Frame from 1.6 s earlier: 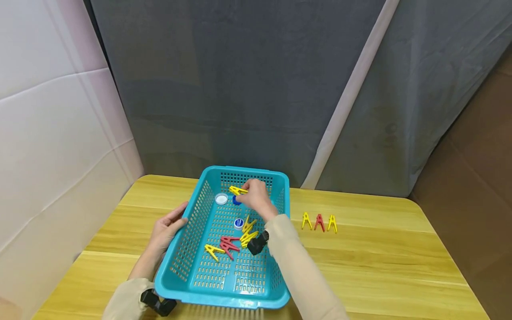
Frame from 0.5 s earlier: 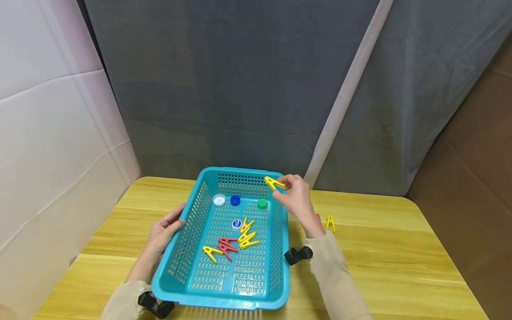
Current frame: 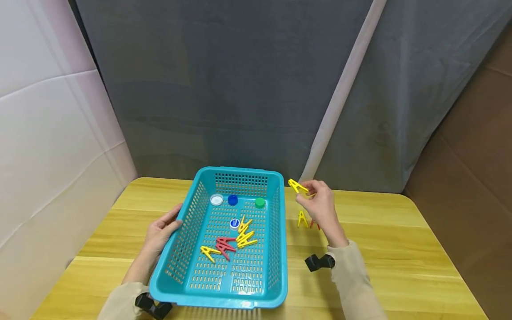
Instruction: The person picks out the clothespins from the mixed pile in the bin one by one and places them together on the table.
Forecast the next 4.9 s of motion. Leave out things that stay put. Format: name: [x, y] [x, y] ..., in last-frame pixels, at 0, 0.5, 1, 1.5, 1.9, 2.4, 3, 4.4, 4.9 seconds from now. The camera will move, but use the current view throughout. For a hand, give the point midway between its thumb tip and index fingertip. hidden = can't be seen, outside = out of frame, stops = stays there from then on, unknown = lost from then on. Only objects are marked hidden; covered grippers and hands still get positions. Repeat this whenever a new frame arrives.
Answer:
yellow clothespin: [298, 187] [325, 194] [343, 209] [344, 219] [342, 221] [340, 221] hidden [341, 222] [341, 222]
right hand: [289, 190] [315, 198] [331, 211] [333, 220] [331, 223] [329, 224] [330, 217] [263, 181] [240, 187]

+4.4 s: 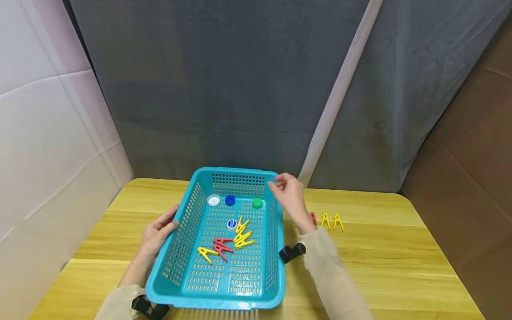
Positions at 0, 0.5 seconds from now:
right hand: [260, 182] [237, 187]

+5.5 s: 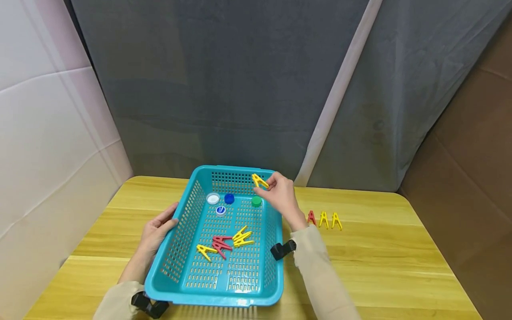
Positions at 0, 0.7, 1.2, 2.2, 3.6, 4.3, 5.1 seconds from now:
yellow clothespin: [260, 181] [292, 189] [304, 206] [302, 233] [298, 237] stops
right hand: [251, 187] [281, 196] [293, 213] [291, 238] [286, 244] [288, 236] [266, 197]

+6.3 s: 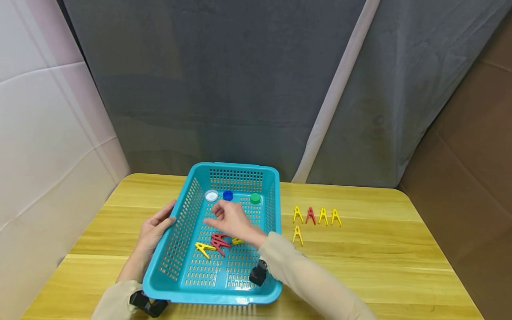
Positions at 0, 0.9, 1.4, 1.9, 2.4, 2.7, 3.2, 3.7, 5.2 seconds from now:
yellow clothespin: [204, 248] [204, 248] [202, 247] [202, 247] [202, 246] [203, 238] [206, 223] [217, 213] [299, 208]
right hand: [198, 217] [189, 240] [190, 249] [193, 252] [196, 249] [195, 241] [196, 227] [207, 217] [288, 211]

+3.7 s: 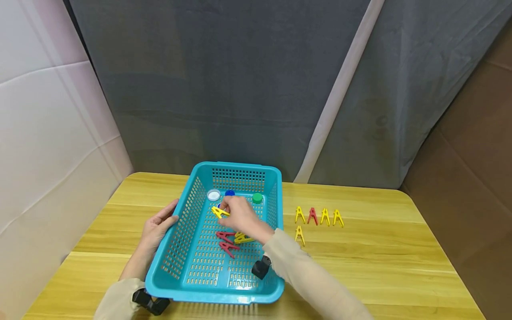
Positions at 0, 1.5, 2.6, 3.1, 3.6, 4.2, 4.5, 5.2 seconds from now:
yellow clothespin: [219, 212] [302, 208] [315, 232] stops
right hand: [210, 217] [290, 210] [304, 235] [302, 235] [302, 233] [295, 208] [280, 195] [234, 190]

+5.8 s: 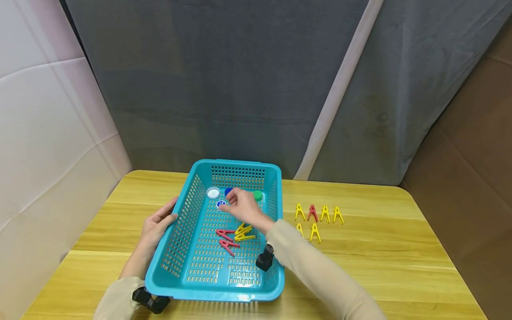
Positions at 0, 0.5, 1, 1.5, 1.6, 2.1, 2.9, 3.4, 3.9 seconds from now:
red clothespin: [226, 234] [226, 234] [226, 234] [221, 236] [221, 236] [222, 237] [218, 231] [222, 215] [240, 201]
right hand: [212, 204] [208, 215] [207, 228] [211, 232] [212, 232] [218, 233] [215, 233] [215, 220] [231, 205]

